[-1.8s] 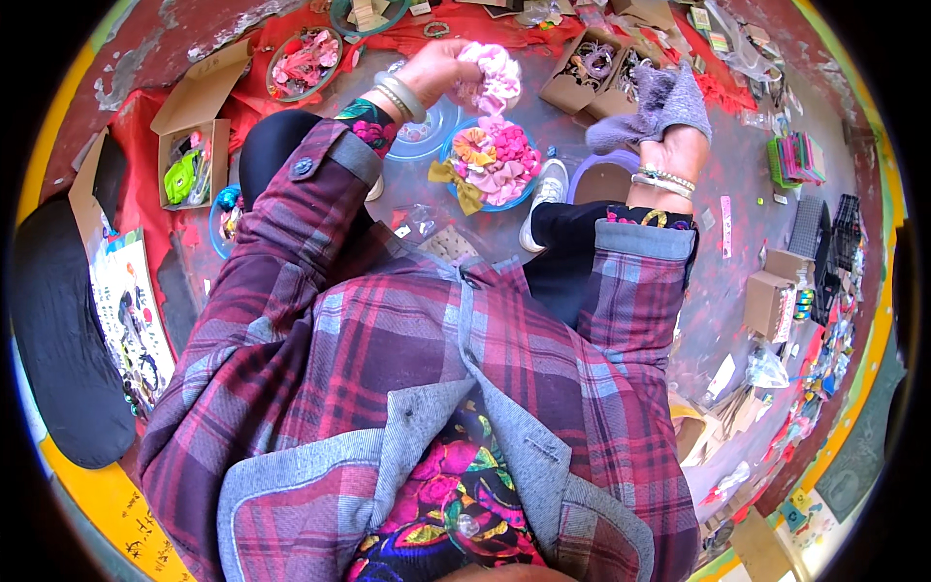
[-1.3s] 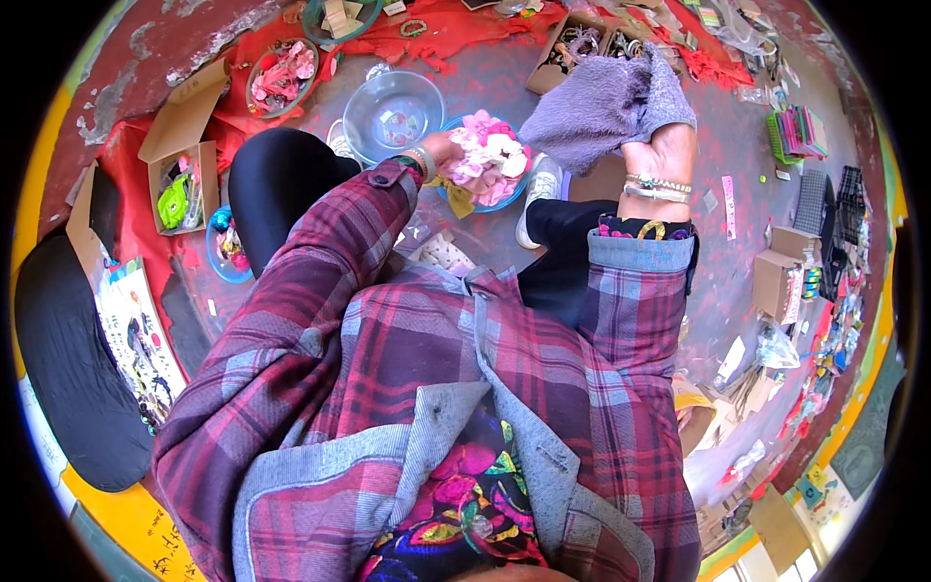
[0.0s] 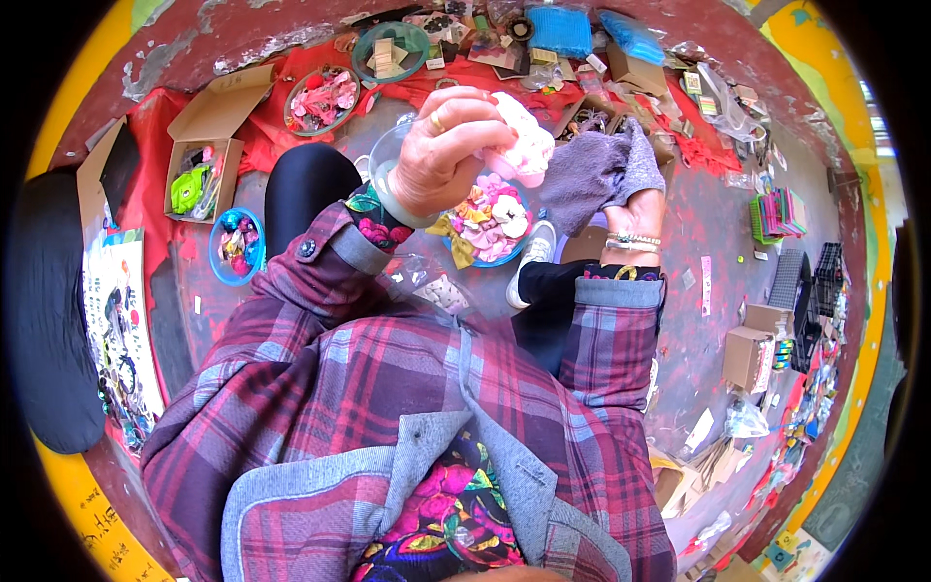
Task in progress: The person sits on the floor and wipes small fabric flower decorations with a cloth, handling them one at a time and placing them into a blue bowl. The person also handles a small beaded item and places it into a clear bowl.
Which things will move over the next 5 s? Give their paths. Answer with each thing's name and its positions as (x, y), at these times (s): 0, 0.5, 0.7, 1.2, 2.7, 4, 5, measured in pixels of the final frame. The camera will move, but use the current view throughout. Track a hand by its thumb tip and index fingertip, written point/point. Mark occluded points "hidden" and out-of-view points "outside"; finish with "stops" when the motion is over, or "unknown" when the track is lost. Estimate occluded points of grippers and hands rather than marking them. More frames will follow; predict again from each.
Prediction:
purple-grey cloth: (596, 172) (595, 168) (588, 172) (593, 175) (607, 181) (650, 196) (652, 203)
light pink flower scrunchie: (521, 138) (514, 140) (499, 120) (480, 184) (491, 105) stops
blue bowl of fabric flowers: (486, 223) (486, 223) (486, 223) (486, 223) (486, 223) (486, 223) (496, 190)
left hand: (479, 142)/(505, 133) (472, 137)/(488, 133) (475, 123)/(477, 102) (475, 182)/(466, 171) (489, 239)/(506, 216) (496, 225)/(499, 218) (460, 210)/(460, 209)
right hand: (640, 135)/(626, 126) (628, 131)/(615, 114) (633, 134)/(620, 119) (632, 140)/(618, 124) (645, 152)/(630, 131) (708, 190)/(703, 169) (702, 188)/(692, 165)

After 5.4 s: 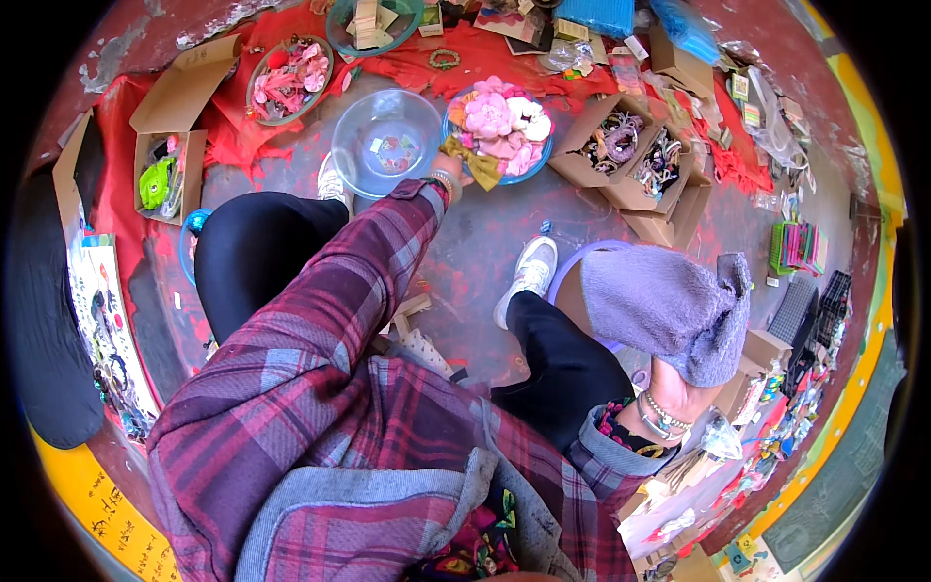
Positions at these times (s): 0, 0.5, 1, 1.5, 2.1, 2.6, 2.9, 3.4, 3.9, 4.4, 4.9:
purple-grey cloth: (669, 308) (663, 294) (656, 292) (636, 280) (605, 293) (639, 293) (630, 283) (656, 305) (580, 292) (589, 256) (628, 260)
blue bowl of fabric flowers: (499, 132) (508, 110) stops
clear plastic bowl: (388, 143) (388, 143) (393, 147) (484, 239) stops
green beaded bracelet: (444, 60) (444, 60) (444, 60) (444, 60) (444, 60) (453, 57) (496, 44) (576, 281) (512, 302) (512, 307) (517, 291)
left hand: (460, 154)/(459, 153) (457, 171)/(451, 179) (386, 191)/(379, 193) (434, 250)/(430, 244) (429, 75)/(431, 71) (442, 62)/(445, 53) (473, 45)/(492, 43) (568, 225)/(590, 225) (545, 239)/(549, 247) (533, 261)/(548, 255) (512, 233)/(532, 225)
right hand: (739, 315)/(735, 269) (738, 290)/(728, 240) (715, 276)/(711, 237) (710, 264)/(703, 224) (695, 290)/(690, 254) (704, 262)/(686, 236) (712, 282)/(701, 237) (718, 296)/(720, 251) (564, 267)/(572, 207) (540, 246)/(563, 195) (668, 228)/(661, 194)

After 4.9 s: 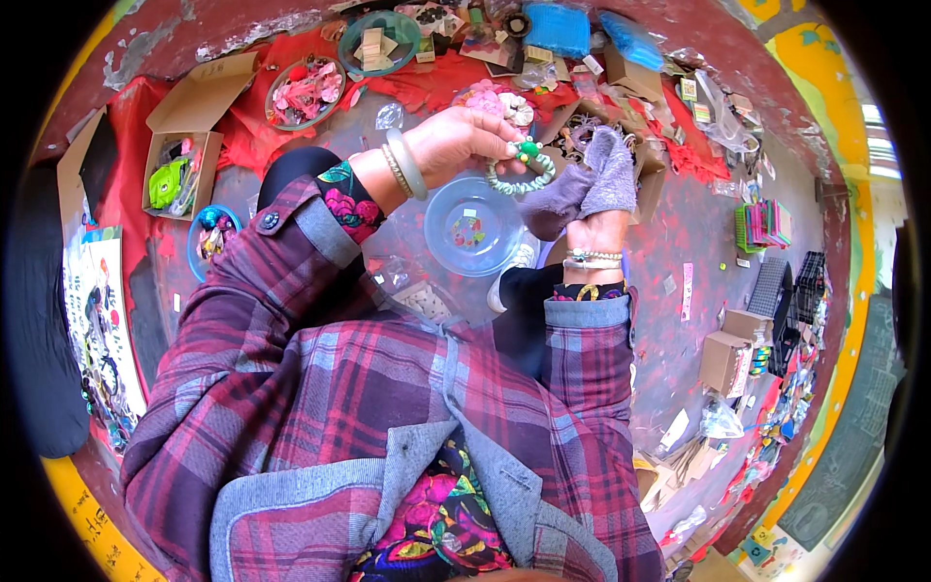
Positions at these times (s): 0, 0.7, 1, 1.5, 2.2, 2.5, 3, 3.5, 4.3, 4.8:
purple-grey cloth: (594, 180) (559, 173) (574, 164) (562, 170) (575, 158) (561, 168) (571, 170) (572, 188) (535, 233) (514, 238)
green beaded bracelet: (521, 170) (520, 179) (528, 179) (521, 179) (532, 133) (539, 149) (537, 171) (531, 152) (593, 127) hidden
left hand: (512, 147)/(523, 146) (525, 163)/(525, 165) (523, 163)/(527, 163) (533, 150)/(540, 160) (520, 125)/(526, 125) (536, 148)/(536, 152) (527, 162)/(531, 159) (504, 142)/(507, 138) (576, 121)/(577, 120) (528, 140)/(530, 143)
right hand: (616, 151)/(607, 132) (536, 159)/(530, 133) (578, 142)/(565, 122) (559, 148)/(546, 134) (585, 145)/(567, 126) (563, 153)/(562, 134) (576, 150)/(568, 131) (585, 176)/(575, 168) (547, 235)/(549, 238) (531, 236)/(533, 239)

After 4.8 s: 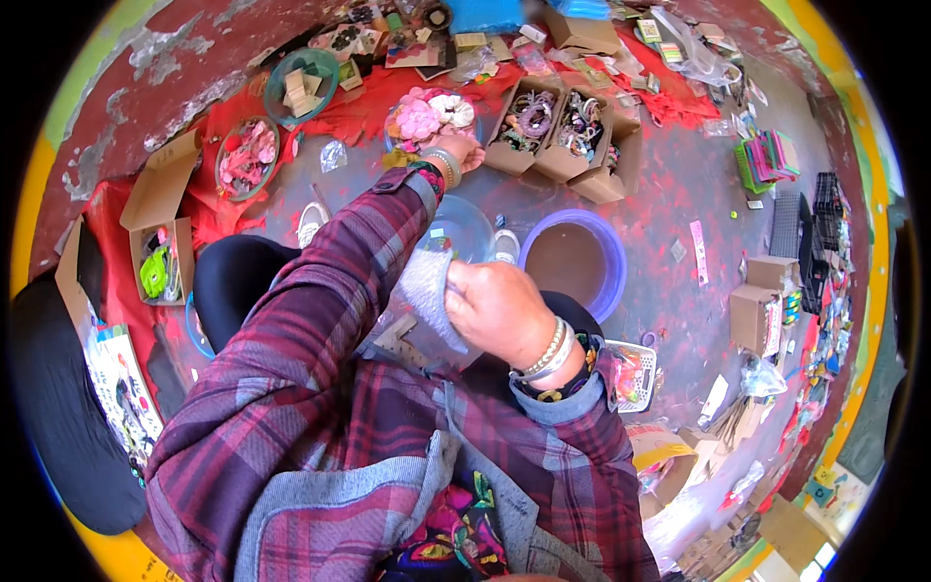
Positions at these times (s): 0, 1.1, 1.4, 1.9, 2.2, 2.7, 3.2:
purple-grey cloth: (429, 294) (424, 249) (421, 255) (439, 265) (460, 250) (418, 244) (435, 234)
small teal hair clip on card: hidden (286, 133) (292, 145) (274, 155) (208, 219) (191, 425) (293, 388)
left hand: (475, 140)/(479, 143) (315, 150)/(307, 143) (308, 154)/(310, 151) (312, 158)/(310, 144) (282, 168)/(295, 148) (287, 230)/(300, 206) (339, 206)/(341, 184)
right hand: (447, 288)/(456, 287) (427, 248)/(428, 248) (426, 262)/(418, 252) (444, 253)/(432, 247) (470, 215)/(446, 200) (442, 242)/(419, 200) (460, 195)/(446, 182)

